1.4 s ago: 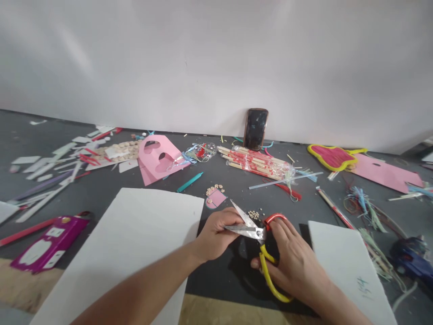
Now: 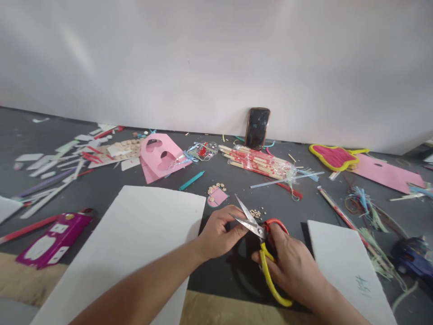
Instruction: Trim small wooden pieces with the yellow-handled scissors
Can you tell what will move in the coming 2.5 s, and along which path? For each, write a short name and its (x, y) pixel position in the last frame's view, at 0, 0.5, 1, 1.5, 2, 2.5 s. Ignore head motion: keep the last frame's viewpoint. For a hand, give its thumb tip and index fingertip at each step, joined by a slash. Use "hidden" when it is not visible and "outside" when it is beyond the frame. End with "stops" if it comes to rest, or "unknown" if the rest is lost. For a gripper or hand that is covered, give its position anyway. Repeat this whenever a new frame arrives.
right hand: (254, 250)/(268, 244) (253, 258)/(265, 232) (254, 250)/(264, 231) (255, 250)/(267, 243) (256, 250)/(268, 241) (252, 258)/(264, 234)

